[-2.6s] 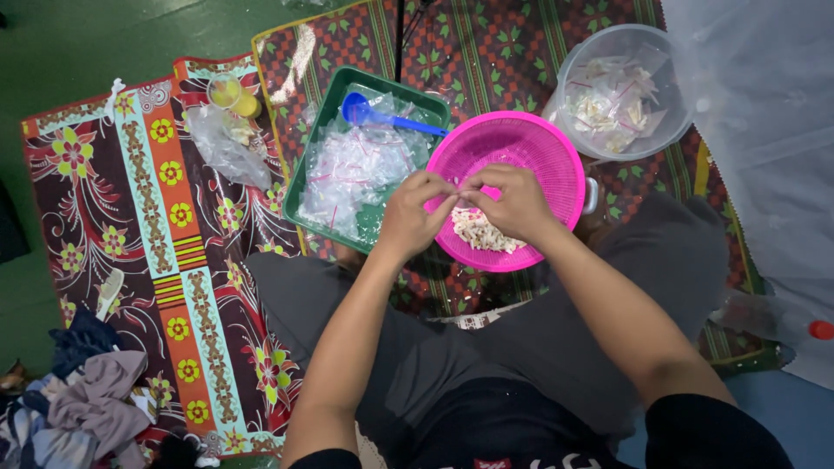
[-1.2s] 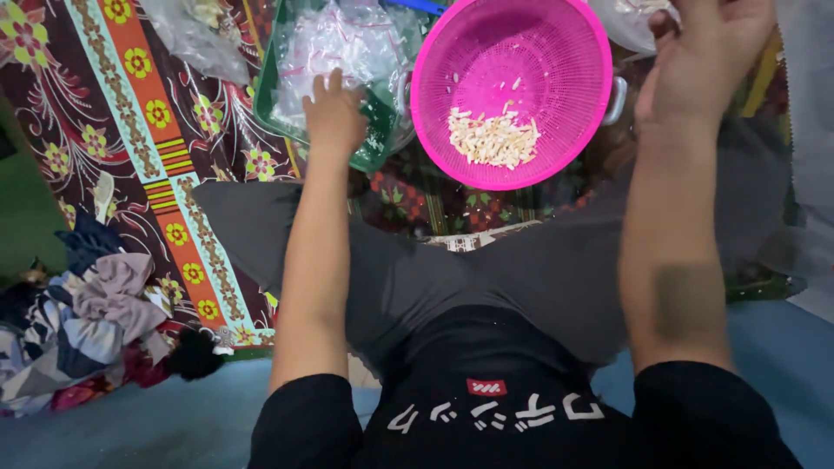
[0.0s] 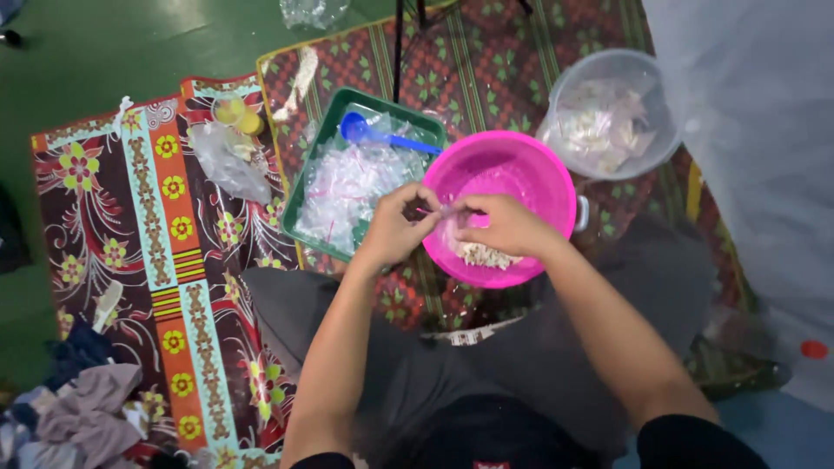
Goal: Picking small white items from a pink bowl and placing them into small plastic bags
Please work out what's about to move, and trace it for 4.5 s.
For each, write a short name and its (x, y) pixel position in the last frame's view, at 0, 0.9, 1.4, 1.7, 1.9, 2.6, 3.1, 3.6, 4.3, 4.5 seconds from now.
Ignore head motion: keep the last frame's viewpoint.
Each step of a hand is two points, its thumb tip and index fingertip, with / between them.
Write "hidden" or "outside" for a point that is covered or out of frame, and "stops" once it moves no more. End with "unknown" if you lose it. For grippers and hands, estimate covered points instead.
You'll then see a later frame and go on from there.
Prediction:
small clear zip bag: (450, 224) (457, 210) (455, 191) (454, 192) (455, 205) (461, 217) (427, 200) (428, 193) stops
left hand: (438, 218)/(438, 208) (450, 215)/(453, 209) (456, 216)/(455, 210) (459, 215)/(456, 214) (448, 213)/(445, 208) (450, 226)/(452, 223) (422, 200)/(418, 199) (415, 194)/(413, 195) (413, 192)/(417, 191) (417, 192)/(420, 194)
right hand: (459, 239)/(453, 215) (465, 216)/(465, 211) (460, 209)/(468, 195) (465, 203)/(467, 196) (461, 211)/(461, 200) (480, 219)/(476, 210) (514, 233)/(514, 211) (495, 234)/(482, 221) (475, 234)/(464, 220) (472, 235)/(461, 229)

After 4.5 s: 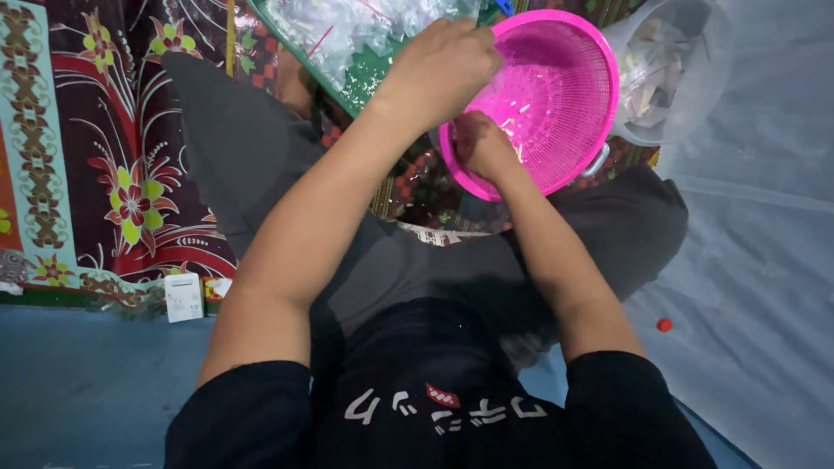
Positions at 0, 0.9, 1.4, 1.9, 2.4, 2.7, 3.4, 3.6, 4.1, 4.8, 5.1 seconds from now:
small clear zip bag: (496, 78) (505, 79) (516, 93) (509, 102) (511, 107) (517, 106) hidden hidden hidden hidden hidden
left hand: (479, 65)/(476, 68) (491, 72)/(493, 66) (500, 98)/(495, 96) (493, 106)/(492, 98) (494, 110)/(493, 100) (501, 111)/(496, 103) (486, 87)/(486, 83) (482, 89)/(482, 86) (475, 79)/(475, 80) (468, 79)/(464, 86) (460, 83)/(463, 88)
right hand: (465, 142)/(456, 129) (547, 97)/(547, 79) (549, 124)/(538, 77) (552, 112)/(543, 76) (549, 108)/(542, 84) (533, 102)/(542, 88) (462, 138)/(463, 117) (445, 141)/(444, 135) (447, 146)/(443, 138) (441, 151)/(436, 141) (456, 148)/(455, 136)

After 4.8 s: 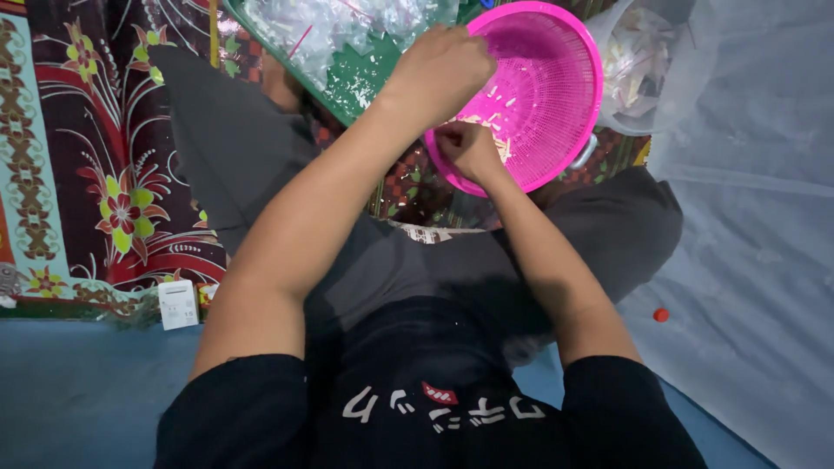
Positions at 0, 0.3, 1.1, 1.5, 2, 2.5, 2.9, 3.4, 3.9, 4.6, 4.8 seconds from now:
small clear zip bag: hidden hidden (498, 105) (501, 102) (489, 101) (509, 92) (512, 89) (518, 91) (518, 94) (625, 45) (661, 68)
pinch of small white pieces: hidden (459, 135) (517, 98) hidden hidden hidden hidden hidden hidden hidden hidden
left hand: (472, 68)/(467, 75) (463, 72)/(467, 77) (484, 97)/(480, 95) (479, 100)/(483, 98) (482, 99)/(478, 92) (506, 102)/(523, 84) (511, 89)/(516, 81) (517, 87)/(517, 78) (513, 92)/(515, 86) (428, 107)/(433, 90) (420, 105)/(423, 88)
right hand: (444, 143)/(439, 132) (459, 140)/(458, 127) (530, 111)/(522, 81) (516, 99)/(518, 91) (520, 111)/(518, 99) (509, 106)/(510, 90) (520, 97)/(524, 86) (531, 95)/(534, 88) (528, 102)/(533, 98) (630, 81)/(637, 83) (651, 101)/(652, 89)

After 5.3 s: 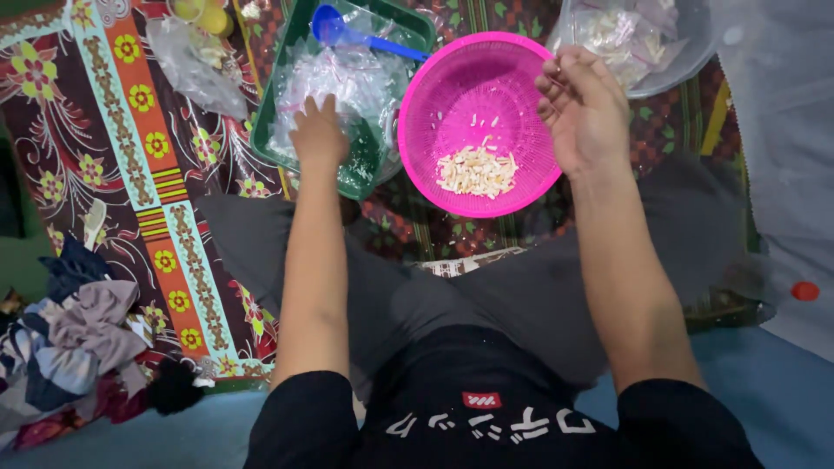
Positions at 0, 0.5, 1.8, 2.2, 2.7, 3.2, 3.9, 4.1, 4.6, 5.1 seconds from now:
small clear zip bag: hidden hidden (379, 159) (440, 237) (432, 253) (463, 237) (469, 211) (471, 209) (471, 228) (476, 224)
left hand: (338, 140)/(330, 98) (343, 131)/(344, 130) (364, 129)/(375, 135) (434, 224)/(435, 218) (436, 244)/(438, 235) (463, 218)/(464, 213) (447, 210)/(446, 206) (449, 211)/(448, 206) (472, 230)/(471, 227) (472, 223)/(468, 221)
right hand: (571, 66)/(567, 53) (656, 68)/(686, 45) (686, 165)/(669, 165) (641, 167)/(717, 139) (578, 230)/(610, 202) (461, 242)/(465, 219) (491, 210)/(495, 206) (500, 199)/(508, 197) (472, 225)/(477, 215) (481, 222)/(485, 215)

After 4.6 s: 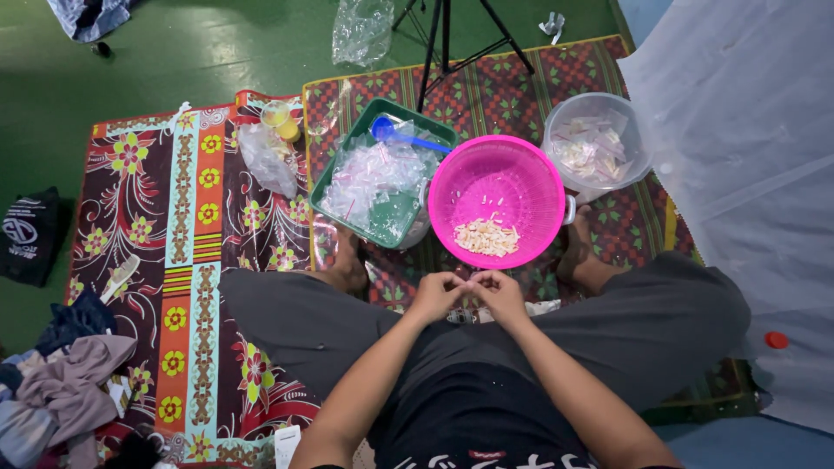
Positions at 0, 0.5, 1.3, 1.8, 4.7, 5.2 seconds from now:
small clear zip bag: (467, 289) (470, 289) (474, 289) (471, 292) hidden (481, 215)
right hand: (467, 286)/(472, 280) (474, 286)/(478, 281) (482, 286)/(481, 278) (481, 294)/(475, 282) (496, 222)/(493, 210) (495, 210)/(491, 195)

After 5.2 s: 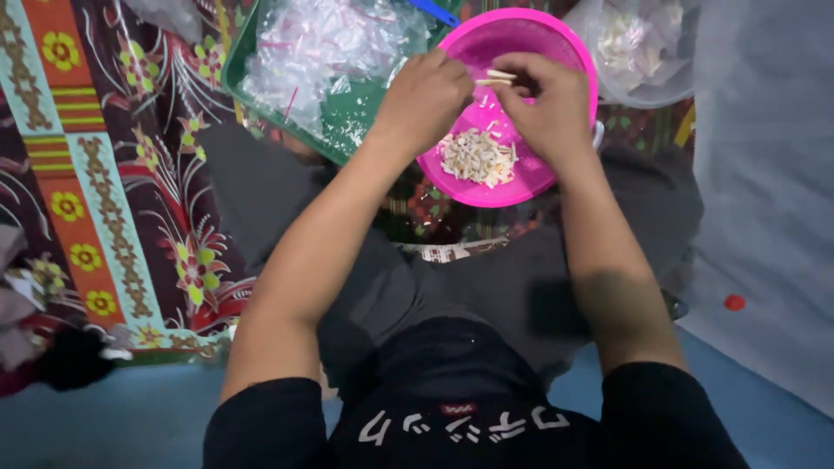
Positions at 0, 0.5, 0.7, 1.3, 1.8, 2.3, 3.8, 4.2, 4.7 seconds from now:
small clear zip bag: (474, 89) (477, 87) (476, 91) (474, 102) (477, 91) (476, 96) (517, 86) hidden hidden
left hand: (468, 97)/(459, 89) (465, 99)/(459, 95) (466, 104)/(468, 93) (473, 105)/(475, 98) (467, 95)/(466, 88) (471, 97)/(468, 97) (444, 134)/(450, 110) (413, 129)/(410, 112) (337, 117)/(343, 90)
right hand: (500, 91)/(498, 64) (499, 88)/(491, 70) (485, 100)/(489, 86) (483, 105)/(478, 91) (490, 98)/(491, 84) (487, 100)/(492, 86) (537, 89)/(537, 81) (718, 45)/(732, 41) (542, 135)/(538, 90)

